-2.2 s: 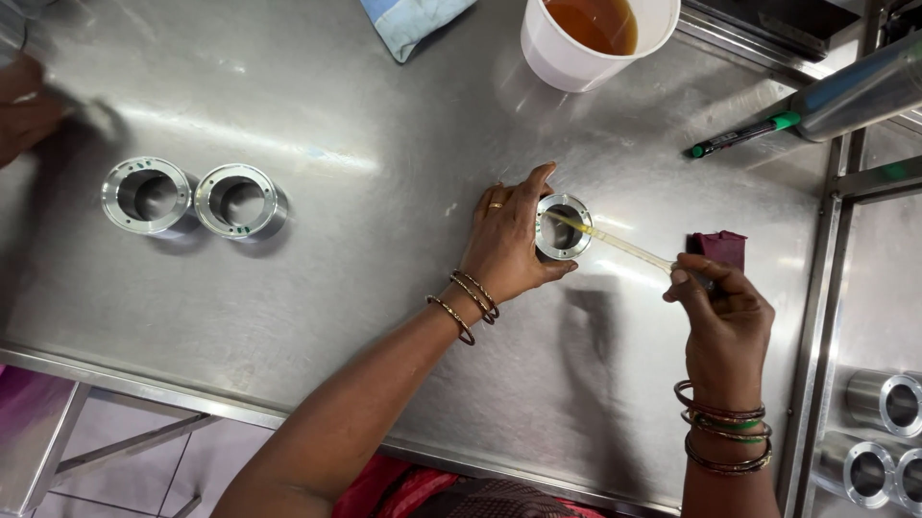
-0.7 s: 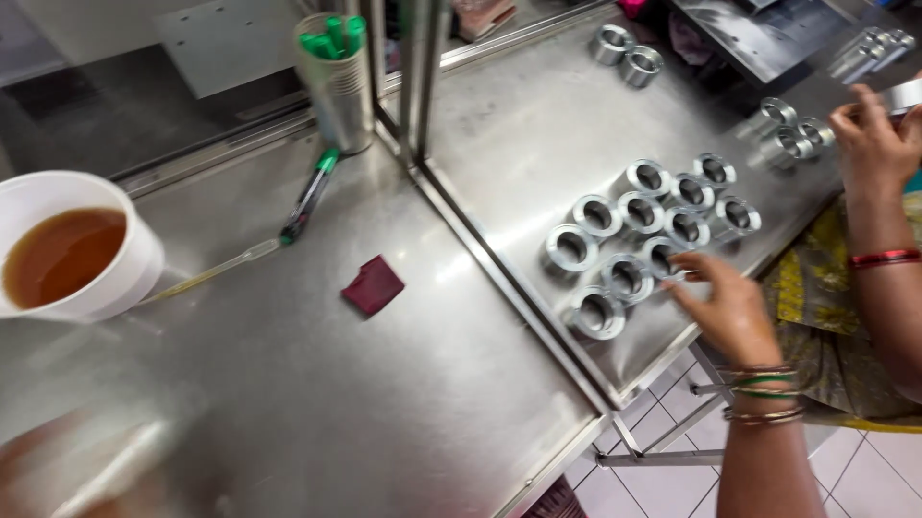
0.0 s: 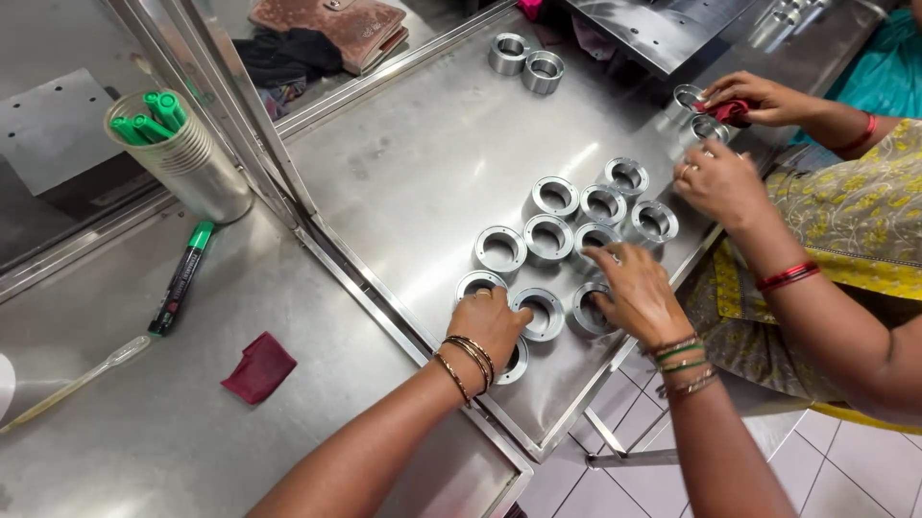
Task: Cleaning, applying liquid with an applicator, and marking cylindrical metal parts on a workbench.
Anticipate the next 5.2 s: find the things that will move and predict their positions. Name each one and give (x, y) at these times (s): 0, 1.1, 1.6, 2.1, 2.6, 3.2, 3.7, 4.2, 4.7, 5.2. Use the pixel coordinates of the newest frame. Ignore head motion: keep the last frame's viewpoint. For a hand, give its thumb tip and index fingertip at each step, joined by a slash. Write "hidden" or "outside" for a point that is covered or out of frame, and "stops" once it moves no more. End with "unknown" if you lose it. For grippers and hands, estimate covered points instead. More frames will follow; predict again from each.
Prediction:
cylindrical metal part: (500, 249) (500, 249) (500, 249) (500, 249) (500, 249) (554, 187) (547, 189) (426, 236) outside outside
cylindrical metal part: (481, 292) outside outside outside stops
cylindrical metal part: (506, 360) outside outside hidden hidden hidden hidden hidden outside outside
cylindrical metal part: hidden hidden hidden hidden hidden hidden hidden (478, 292) outside outside
cylindrical metal part: (555, 197) (555, 197) (555, 197) (555, 197) (555, 197) (604, 198) (593, 218) (494, 230) outside outside
cylindrical metal part: (537, 314) (188, 506) outside outside hidden hidden hidden outside stops
cylindrical metal part: hidden (486, 348) (239, 498) (223, 487) (102, 453) stops
cylindrical metal part: (595, 307) (460, 358) outside hidden hidden hidden hidden (173, 510) stops
cylindrical metal part: hidden (501, 424) outside (293, 505) (192, 422) stops
cylindrical metal part: hidden hidden hidden hidden hidden hidden (693, 166) (661, 164) (531, 258) (297, 428)
cylindrical metal part: hidden hidden hidden hidden hidden (661, 135) (649, 153) (616, 163) (516, 179) (263, 513)
cylindrical metal part: hidden hidden hidden hidden hidden (650, 205) (649, 194) (622, 207) (564, 246) outside
left hand: (507, 324)/(515, 321) outside outside outside/(282, 500) (469, 327)/(477, 297) (581, 219)/(593, 213) (569, 227)/(579, 221) (468, 265)/(477, 260) outside outside
right hand: (603, 294)/(592, 246) (524, 393)/(484, 358) outside (600, 220)/(615, 196) (653, 236)/(635, 189) (662, 207)/(663, 154) (656, 182)/(652, 162) (630, 197)/(630, 169) (560, 240)/(539, 217) (339, 489)/(309, 476)

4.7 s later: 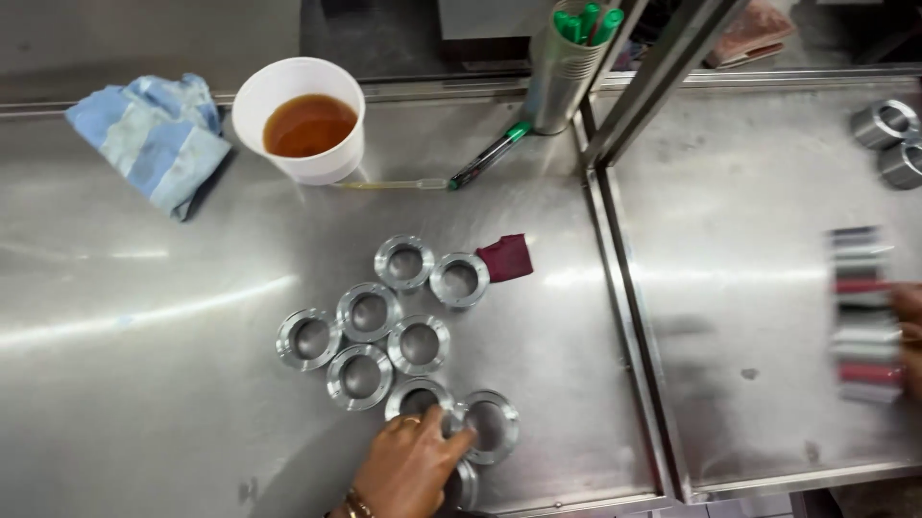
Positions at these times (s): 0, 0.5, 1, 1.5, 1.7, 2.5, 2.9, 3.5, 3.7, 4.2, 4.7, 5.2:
black and green marker: (488, 155) (488, 155) (488, 155) (488, 155) (488, 155) (511, 276) (470, 280) (354, 292) (368, 268) (374, 243) (356, 269) (377, 329)
green marker cap: (517, 131) (517, 131) (517, 131) (517, 131) (517, 131) (457, 314) (412, 443) (299, 508) (301, 507) (302, 505) (297, 500) (300, 494)
cylindrical metal part: (418, 404) (326, 407) (278, 366) (256, 339) (247, 328) (255, 326) stops
cylindrical metal part: (308, 338) (308, 338) (308, 338) (268, 276) (282, 276) (297, 271) stops
cylindrical metal part: (359, 377) (359, 377) (359, 377) (359, 377) (322, 329) stops
cylindrical metal part: (454, 486) (376, 470) (321, 432) (310, 419) (305, 414) (283, 389) (290, 395) stops
cylindrical metal part: (486, 426) (391, 406) (360, 384) (353, 384) (353, 384) (361, 371) stops
cylindrical metal part: (800, 340) (543, 327) (526, 318) (498, 307) stops
cylindrical metal part: (860, 259) (496, 367) (478, 357) (448, 347) stops
cylindrical metal part: hidden (592, 368) (565, 364) (543, 353) stops
cylindrical metal part: (867, 353) (541, 423) (507, 417) (483, 397) stops
left hand: (428, 478)/(471, 430) (353, 455)/(379, 418) (298, 400)/(356, 366) (325, 365)/(306, 298) (352, 361)/(333, 299) (392, 363)/(358, 301) (414, 446)/(414, 476) (318, 494)/(292, 509) (320, 493)/(292, 510) (322, 492)/(295, 507) (318, 493)/(291, 507) (316, 483)/(291, 498)
right hand: (841, 344)/(829, 309) (536, 394)/(515, 368) (520, 385)/(492, 358) (530, 282)/(520, 247) (518, 192)/(507, 164) (488, 287)/(488, 285) (454, 285)/(457, 302) (318, 309)/(335, 299) (329, 283)/(349, 274) (341, 256)/(364, 254) (330, 287)/(348, 275) (346, 339)/(361, 329)

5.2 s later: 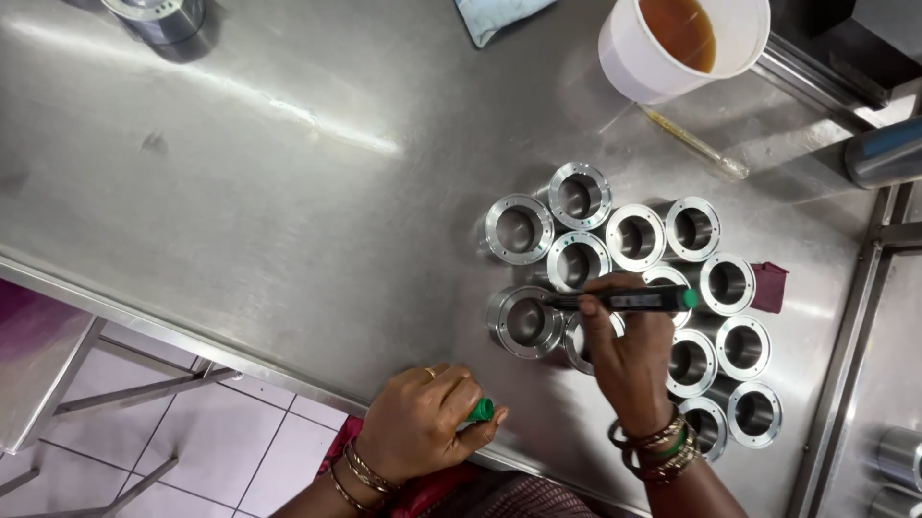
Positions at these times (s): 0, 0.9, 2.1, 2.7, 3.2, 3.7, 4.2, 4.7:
black and green marker: (622, 299) (651, 320) (738, 268) (790, 254) (799, 273) (822, 264) (808, 362) (885, 374)
left hand: (507, 414)/(465, 409) (503, 410)/(463, 403) (496, 410)/(456, 405) (492, 410)/(454, 405) (489, 413)/(453, 403) (484, 410)/(450, 403) (487, 411)/(452, 402) (480, 407)/(445, 399)
right hand: (589, 291)/(592, 285) (617, 311)/(630, 305) (707, 260)/(717, 267) (755, 241)/(756, 252) (768, 265)/(771, 273) (800, 250)/(800, 262) (770, 339)/(775, 340) (824, 348)/(818, 349)

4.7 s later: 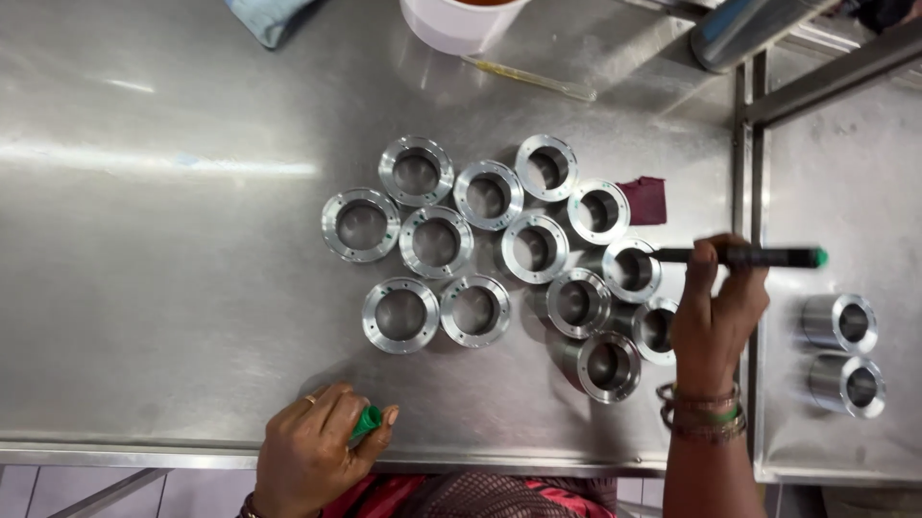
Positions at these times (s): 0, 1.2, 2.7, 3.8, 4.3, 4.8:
black and green marker: (740, 256) (776, 335) outside outside (759, 389) (735, 169)
green marker cap: (366, 420) (361, 420) (523, 394) (616, 373) (654, 373) (730, 138)
left hand: (394, 414)/(357, 419) (394, 408)/(355, 416) (554, 387)/(527, 386) (645, 376)/(617, 368) (669, 390)/(657, 358) (615, 344)/(608, 292)
right hand: (691, 246)/(694, 247) (731, 313)/(731, 313) (907, 338)/(893, 358) outside/(904, 403) (771, 383)/(745, 364) (744, 169)/(756, 149)

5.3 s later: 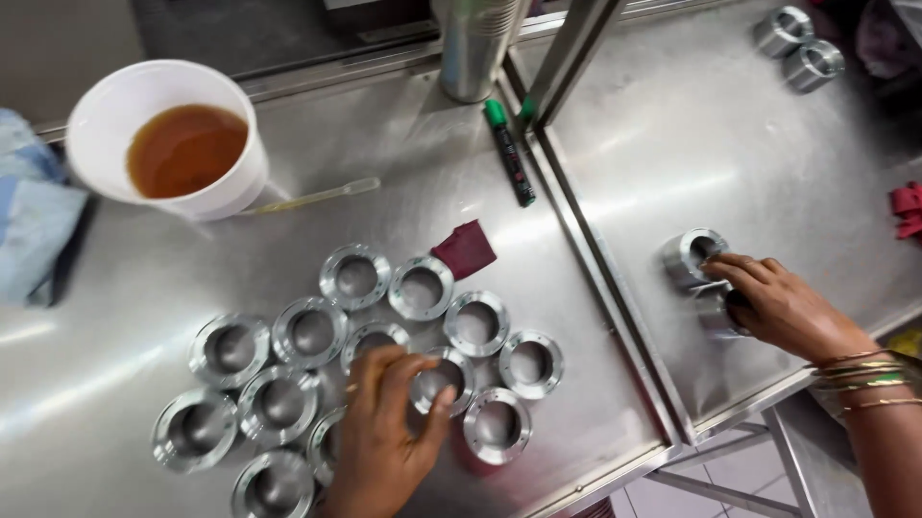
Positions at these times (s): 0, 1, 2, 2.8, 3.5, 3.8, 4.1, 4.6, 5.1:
clear plastic dropper: (310, 197) (310, 197) (393, 116) (360, 64) (214, 128) (218, 125) (228, 120) (197, 355) (199, 359)
small maroon cloth: (464, 250) (440, 224) (331, 124) stops
cylindrical metal part: (194, 430) (194, 430) (145, 433) (109, 451) (35, 474) (35, 474) (35, 474) (80, 457) (99, 449)
cylindrical metal part: (699, 256) (485, 266) (464, 246) stops
cylindrical metal part: (728, 312) (523, 320) (501, 294) stops
left hand: (443, 393)/(422, 360) (431, 233)/(429, 228) (182, 405)/(165, 395) (172, 446)/(162, 435) (158, 459)/(144, 449) (160, 458)/(140, 449) (168, 440)/(114, 416) (229, 423)/(95, 381) (229, 425)/(89, 387)
right hand: (728, 316)/(702, 270) (521, 294)/(493, 268) (439, 123)/(440, 103) (436, 81)/(436, 76) (267, 117)/(263, 95) (282, 110)/(287, 87) (325, 102)/(324, 93) (271, 319)/(273, 298) (283, 314)/(284, 294)

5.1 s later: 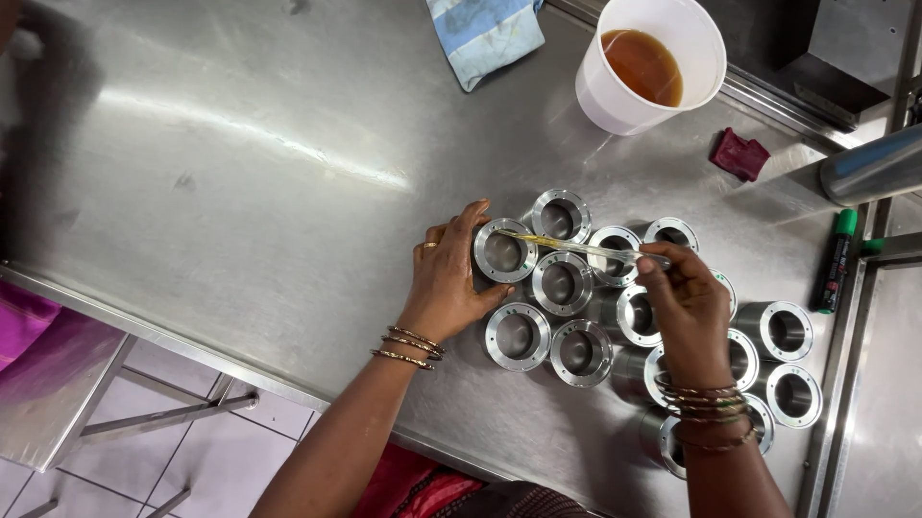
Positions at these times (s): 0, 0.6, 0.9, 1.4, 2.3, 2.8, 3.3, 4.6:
clear plastic dropper: (583, 248) (609, 282) (587, 288) (632, 330) (623, 372) (661, 338) (660, 356) (615, 306)
cylindrical metal part: (504, 250) (506, 249) (507, 250) (481, 219) stops
cylindrical metal part: (517, 335) (517, 335) (517, 335) (517, 335) (522, 325) (493, 297) (450, 282) (450, 282)
left hand: (510, 297)/(482, 199) (512, 296)/(485, 200) (513, 296)/(486, 202) (492, 276)/(462, 206) (530, 368)/(513, 277) (502, 333)/(491, 251) (750, 191)/(763, 176) (436, 210)/(426, 179)
right hand: (645, 266)/(646, 251) (672, 300)/(671, 285) (641, 305)/(643, 290) (690, 349)/(691, 331) (690, 392)/(690, 377) (719, 360)/(723, 346) (719, 383)/(715, 371) (681, 329)/(679, 316)

